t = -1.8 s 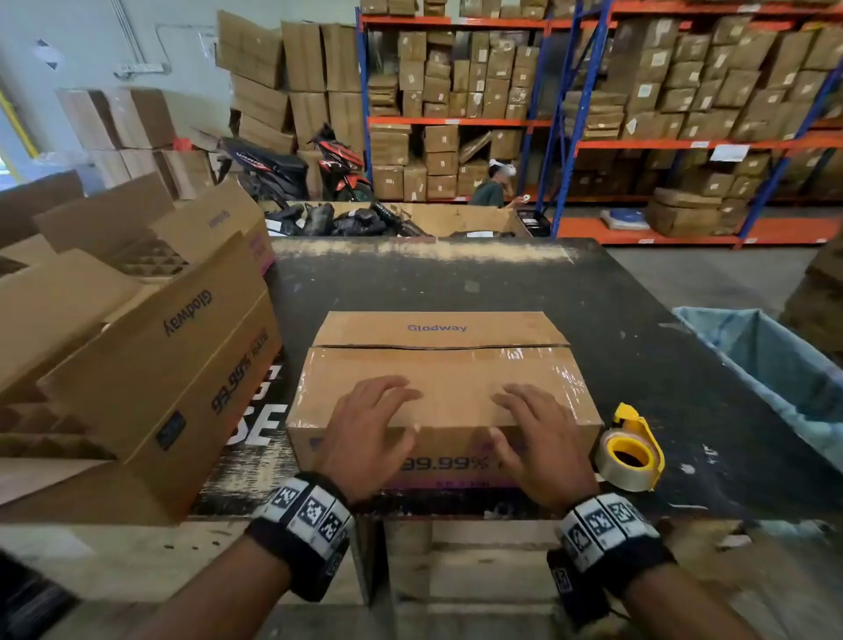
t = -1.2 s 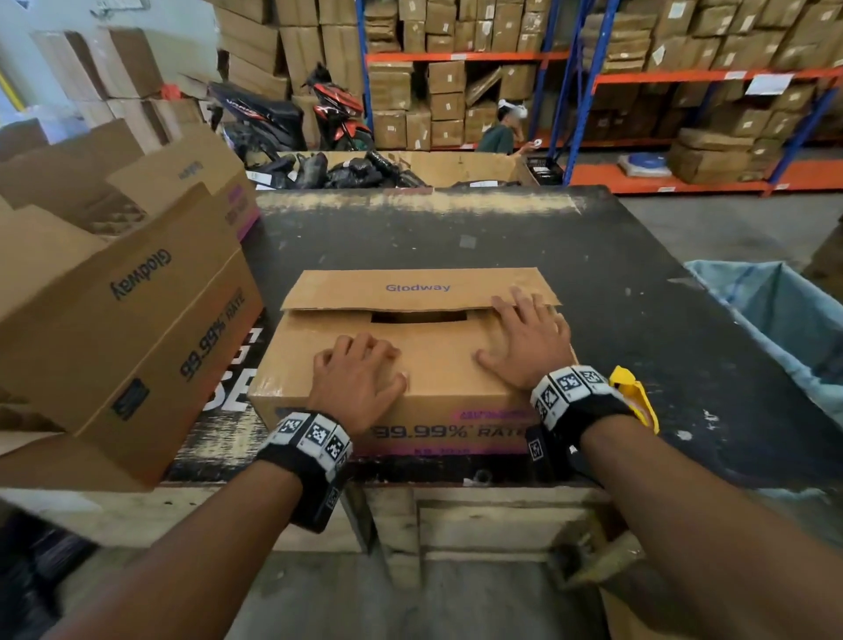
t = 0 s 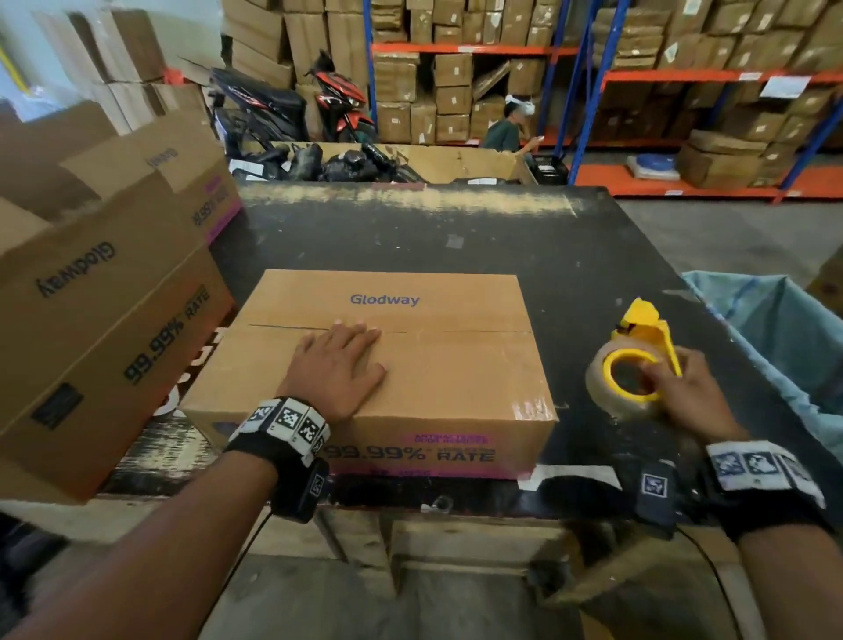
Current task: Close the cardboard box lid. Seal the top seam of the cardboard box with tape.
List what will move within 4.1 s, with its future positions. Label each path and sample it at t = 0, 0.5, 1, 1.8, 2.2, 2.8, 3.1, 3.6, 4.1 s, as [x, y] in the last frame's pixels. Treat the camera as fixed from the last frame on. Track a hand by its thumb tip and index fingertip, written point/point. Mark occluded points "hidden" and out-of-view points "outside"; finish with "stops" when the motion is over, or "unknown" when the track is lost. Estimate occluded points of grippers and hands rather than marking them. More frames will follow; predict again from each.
yellow tape dispenser: [634, 362] [358, 284] [244, 252] [188, 266] [193, 261] [195, 271] [196, 272] [258, 277] [577, 293]
left hand: [383, 363]/[376, 328] [371, 368]/[365, 328] [262, 352]/[273, 319] [222, 283]/[225, 271] [190, 300]/[186, 285] [240, 357]/[232, 350] [229, 329]/[240, 300] [232, 333]/[247, 303] [236, 330]/[254, 304]
right hand: [640, 360]/[642, 356] [395, 303]/[383, 258] [314, 282]/[301, 236] [270, 300]/[256, 254] [275, 288]/[268, 264] [281, 299]/[271, 275] [283, 297]/[270, 272] [324, 302]/[300, 281] [617, 334]/[572, 303]

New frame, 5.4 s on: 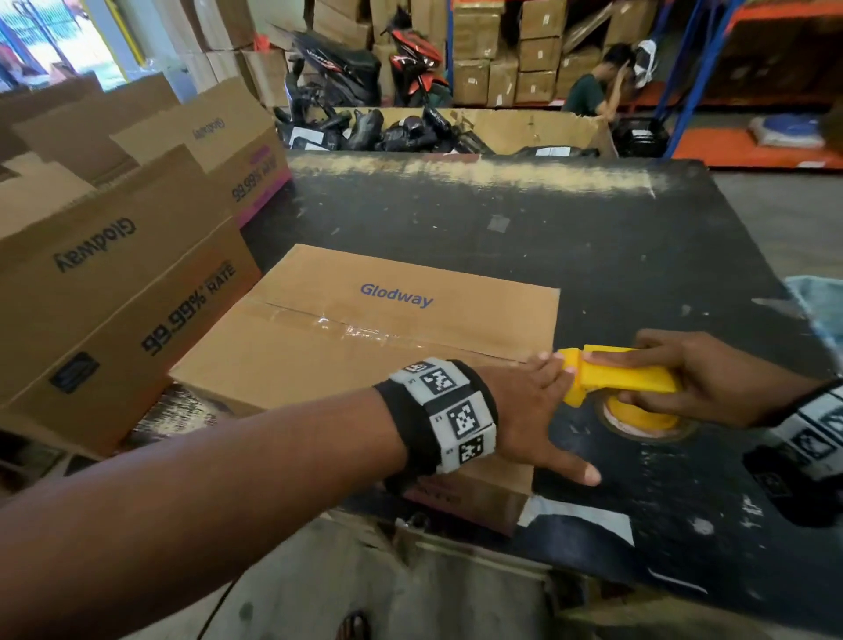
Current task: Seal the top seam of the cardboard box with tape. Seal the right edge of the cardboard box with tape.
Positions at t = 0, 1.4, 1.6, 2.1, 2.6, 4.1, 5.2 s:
yellow tape dispenser: [626, 385] [681, 410] [686, 387] [582, 346] [480, 323] [488, 376] [463, 636]
left hand: [583, 473]/[569, 364] [586, 401]/[555, 356] [596, 288]/[599, 291] [570, 272]/[599, 272] [526, 236]/[534, 236] [512, 282]/[540, 281] [485, 468]/[563, 419]
right hand: [633, 402]/[587, 350] [666, 409]/[645, 356] [678, 404]/[701, 336] [561, 365]/[638, 301] [452, 324]/[524, 263] [461, 372]/[524, 330] [457, 616]/[507, 570]

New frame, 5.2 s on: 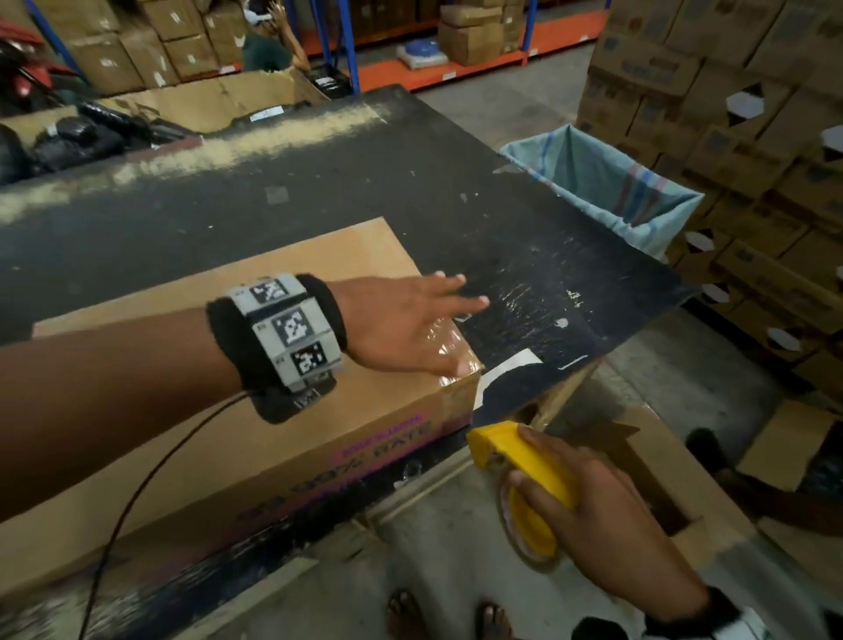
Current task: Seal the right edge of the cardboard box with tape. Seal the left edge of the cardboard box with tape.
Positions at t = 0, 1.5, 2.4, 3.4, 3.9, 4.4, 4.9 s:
yellow tape dispenser: [524, 486] [381, 480] outside outside outside outside outside
left hand: [465, 362]/[481, 294] [295, 400]/[318, 364] [1, 305]/[14, 286] [21, 343]/[35, 334] [11, 346]/[31, 341] [19, 348]/[47, 338] outside
right hand: [514, 476]/[513, 423] [383, 530]/[390, 411] outside outside outside outside/[85, 622] outside/[160, 580]

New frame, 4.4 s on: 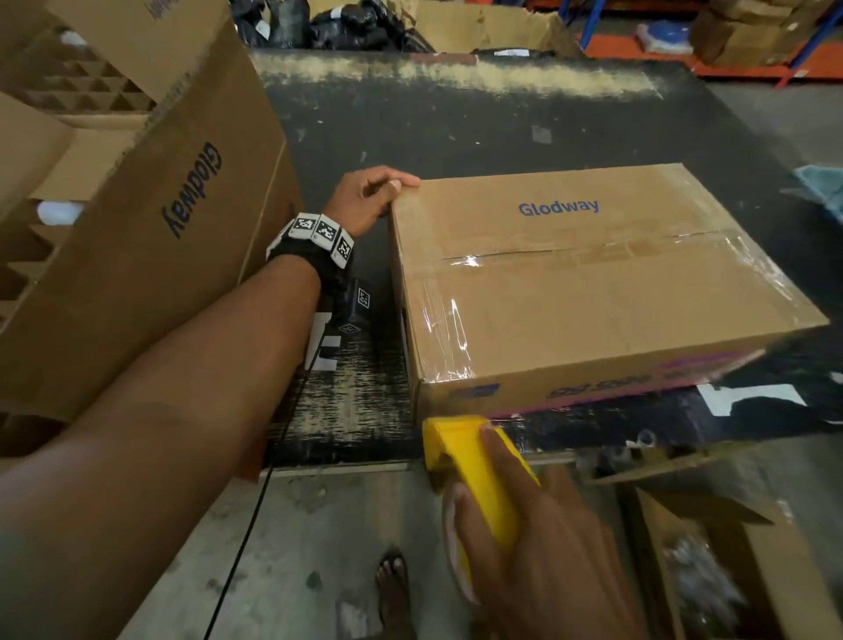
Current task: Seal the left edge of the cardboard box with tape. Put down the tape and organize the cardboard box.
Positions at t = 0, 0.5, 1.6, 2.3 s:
closed Glodway cardboard box: [586, 284] [586, 284] [563, 292] [573, 297]
yellow tape dispenser: [474, 488] [506, 479] [831, 429] [805, 374]
left hand: [397, 185]/[415, 186] [421, 255]/[426, 236] [730, 386]/[737, 320] [725, 383]/[710, 315]
right hand: [435, 487]/[468, 413] [498, 459]/[498, 413] outside [819, 364]/outside

